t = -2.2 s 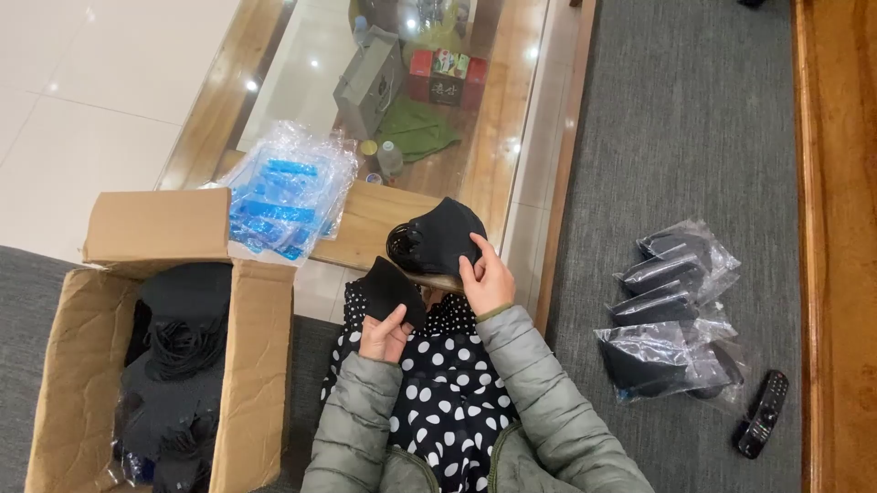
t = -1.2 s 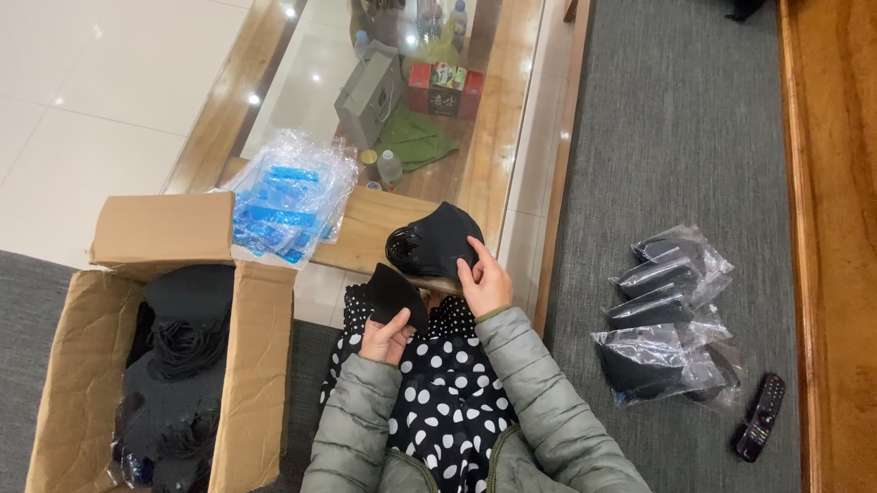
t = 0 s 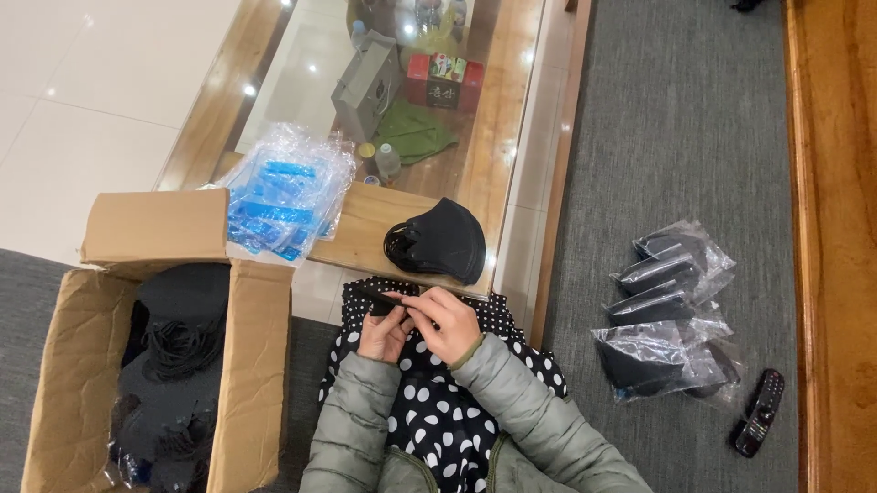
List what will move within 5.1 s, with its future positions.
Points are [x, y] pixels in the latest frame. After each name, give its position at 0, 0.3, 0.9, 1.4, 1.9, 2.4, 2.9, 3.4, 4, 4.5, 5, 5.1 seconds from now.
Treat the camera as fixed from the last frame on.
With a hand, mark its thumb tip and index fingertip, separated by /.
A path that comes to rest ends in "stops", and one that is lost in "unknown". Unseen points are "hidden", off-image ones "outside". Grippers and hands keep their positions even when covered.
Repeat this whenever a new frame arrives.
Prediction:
stack of black face masks: [437, 242] [437, 242] [441, 242] [442, 252] [444, 256] [452, 252] [454, 261] [454, 263] [455, 265] [451, 270] [439, 283] [441, 284]
black face mask: [384, 297] [423, 247] hidden hidden hidden hidden hidden hidden hidden hidden hidden hidden
left hand: [404, 306]/[402, 294] [404, 307]/[399, 290] [405, 305]/[403, 289] [411, 282]/[406, 273] [423, 252]/[409, 223] [431, 259]/[426, 211] [435, 272]/[447, 242] [431, 282]/[448, 234] [436, 279]/[447, 228] [413, 254]/[394, 228] [414, 261]/[416, 240] [404, 259]/[419, 241]
right hand: [412, 305]/[401, 300] [448, 261]/[454, 253] [460, 252]/[488, 221] [447, 263]/[473, 238] [444, 270]/[468, 249] [453, 265]/[485, 216] [449, 272]/[457, 246] [451, 275]/[458, 246] [453, 275]/[462, 245] [449, 280]/[456, 256] [439, 290]/[462, 247] [437, 286]/[453, 247]

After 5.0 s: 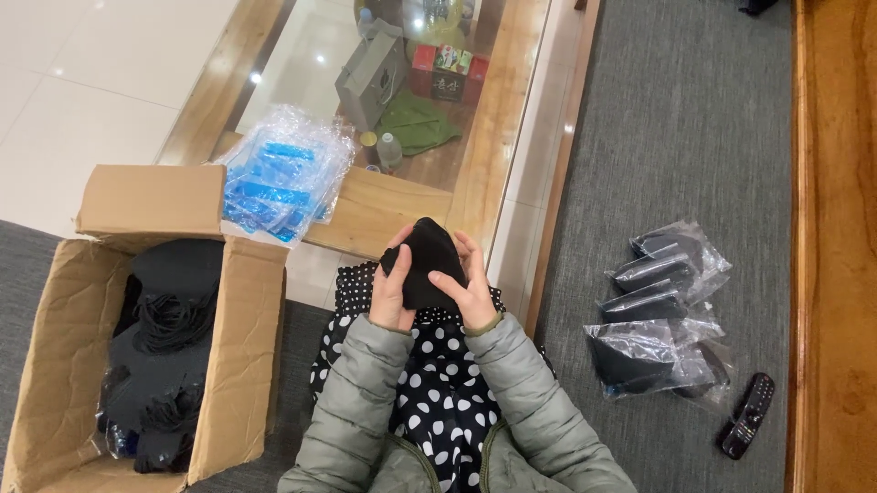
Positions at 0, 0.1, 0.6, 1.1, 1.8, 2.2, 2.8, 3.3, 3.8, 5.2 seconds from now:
stack of black face masks: [426, 263] [428, 264] [446, 259] [453, 264] [514, 250] [489, 262] [470, 277] [466, 274] [456, 266] [428, 270]
clear plastic bag with blue print: hidden hidden hidden [288, 177] [420, 236] [411, 240] [427, 220] [428, 240] [436, 246] [431, 264]
left hand: [405, 245]/[409, 225] [395, 242]/[412, 226] [374, 223]/[370, 200] [315, 216]/[306, 206] [357, 257]/[385, 239] [438, 267]/[438, 258] [443, 260]/[447, 254] [418, 269]/[360, 240] [442, 285]/[424, 244] [419, 279]/[410, 243]
right hand: [429, 276]/[455, 234] [428, 271]/[446, 234] [450, 266]/[460, 249] [455, 268]/[466, 248] [512, 250]/[524, 237] [486, 265]/[499, 254] [464, 280]/[473, 264] [472, 264]/[479, 254] [472, 278]/[482, 241] [437, 293]/[470, 239]

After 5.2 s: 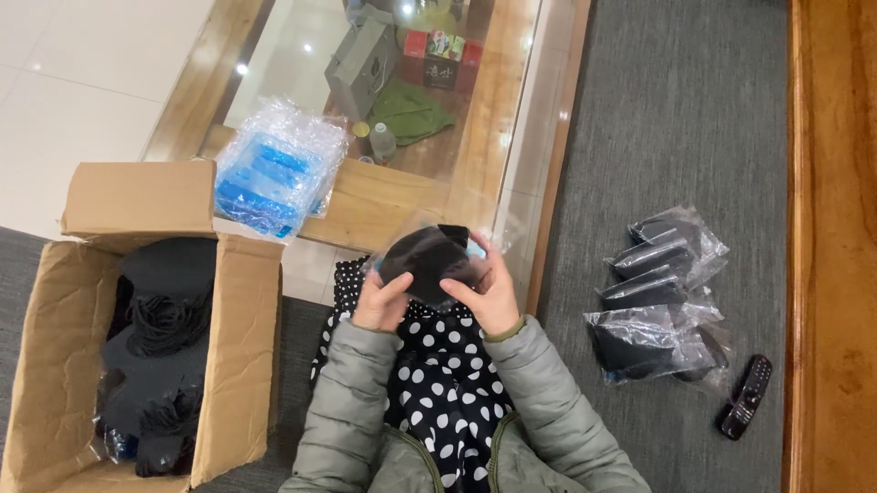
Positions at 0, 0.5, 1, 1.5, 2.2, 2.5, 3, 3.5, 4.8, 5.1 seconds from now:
stack of black face masks: [429, 263] [440, 237] [444, 237] [549, 244] [635, 293] [628, 287] [620, 291] stops
clear plastic bag with blue print: [432, 257] [442, 231] [446, 231] [564, 244] [647, 294] [645, 289] [633, 292] stops
stack of black face masks: [170, 285] [170, 285] [170, 285] [170, 285] [170, 285] [170, 285] [170, 285] [168, 284] [172, 271] [122, 273]
left hand: [420, 273]/[409, 236] [430, 257]/[418, 215] [426, 247]/[418, 218] [417, 293]/[416, 271] [412, 288]/[410, 267] [409, 289]/[407, 269] [44, 333]/[29, 316] [126, 283]/[95, 282] [151, 262]/[92, 239] [88, 267]/[44, 254]
right hand: [439, 287]/[471, 230] [447, 255]/[465, 203] [445, 258]/[469, 210] [557, 240]/[585, 243] [638, 287]/[677, 305] [641, 277]/[697, 277] [428, 309]/[422, 304] [431, 304]/[424, 299] stops

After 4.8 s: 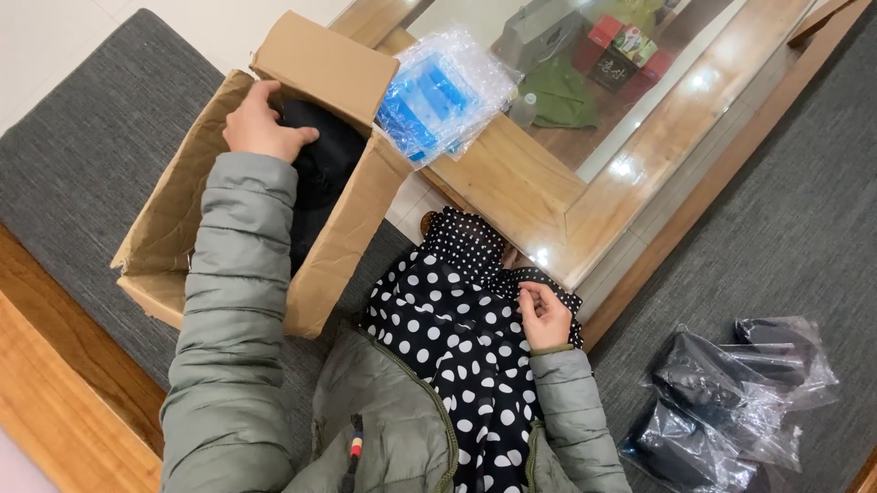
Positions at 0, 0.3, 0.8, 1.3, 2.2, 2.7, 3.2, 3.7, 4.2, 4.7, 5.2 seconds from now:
stack of black face masks: [323, 148] [287, 129] [486, 180] [549, 225] [544, 235] [564, 217] [525, 235] [516, 229] [516, 230] [480, 228] [491, 234]
left hand: [314, 132]/[279, 88] [270, 111]/[239, 82] [473, 180]/[483, 140] [551, 236]/[580, 197] [534, 243]/[573, 214] [545, 254]/[551, 214] [542, 257]/[531, 234] [536, 251]/[521, 224] [534, 251]/[524, 228] [499, 245]/[484, 228] [509, 257]/[499, 239]
right hand: [525, 292]/[519, 286] [525, 291]/[520, 285] [525, 255]/[572, 215] [557, 243]/[581, 220] [561, 252]/[570, 224] [578, 244]/[595, 232] [555, 258]/[586, 234] [561, 263]/[589, 235] [556, 263]/[555, 255] [588, 248]/[589, 254] [589, 250]/[611, 243]

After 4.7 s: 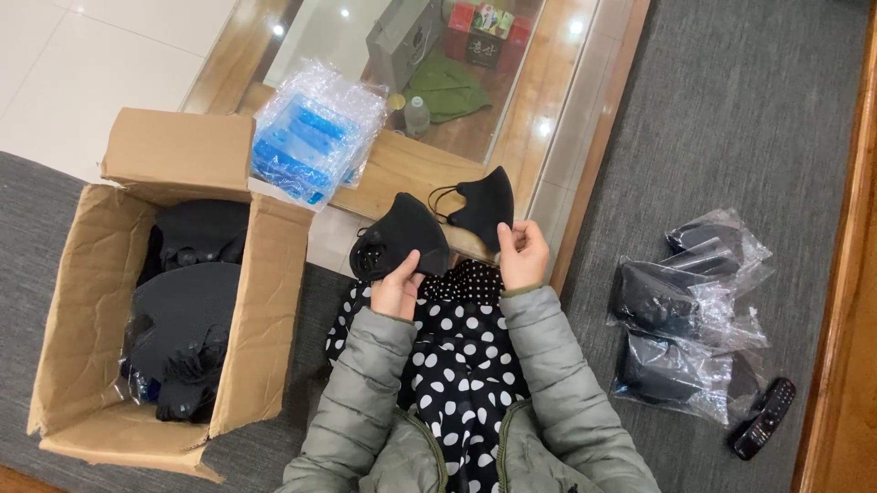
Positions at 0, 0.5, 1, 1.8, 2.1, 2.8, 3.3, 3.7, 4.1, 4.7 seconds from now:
stack of black face masks: [403, 242] [418, 243] [415, 248] [416, 252] [412, 259] [412, 252] [409, 246] [411, 247] [411, 248] [415, 257]
left hand: [420, 254]/[405, 242] [436, 261]/[425, 246] [431, 266]/[420, 245] [437, 263]/[426, 251] [444, 260]/[428, 253] [427, 263]/[418, 246] [419, 258]/[409, 239] [420, 258]/[410, 240] [417, 257]/[410, 240] [431, 263]/[419, 246]
right hand: [504, 225]/[507, 230] [506, 226]/[523, 211] [502, 226]/[511, 214] [451, 233]/[452, 217] [440, 240]/[439, 233] [455, 249]/[452, 245] [509, 230]/[516, 224] [501, 234]/[519, 215] [499, 232]/[513, 214] [464, 237]/[460, 228]

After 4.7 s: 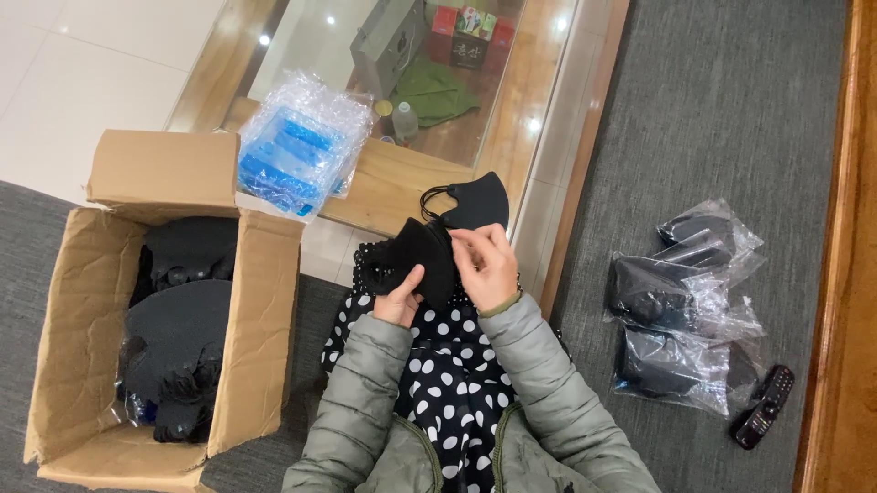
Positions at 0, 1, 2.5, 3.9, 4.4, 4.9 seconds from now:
black face mask: hidden [430, 244] [475, 206] [477, 206] [477, 206] hidden
black face mask: hidden hidden hidden hidden [427, 240] [457, 212]
left hand: [425, 268]/[412, 251] [420, 271]/[409, 255] [409, 266]/[401, 246] [439, 278]/[423, 260] [418, 266]/[409, 252] [409, 265]/[400, 245]
right hand: [455, 241]/[450, 232] [435, 267]/[435, 260] [493, 223]/[500, 205] [434, 247]/[433, 242] [427, 268]/[429, 261] [475, 233]/[479, 228]

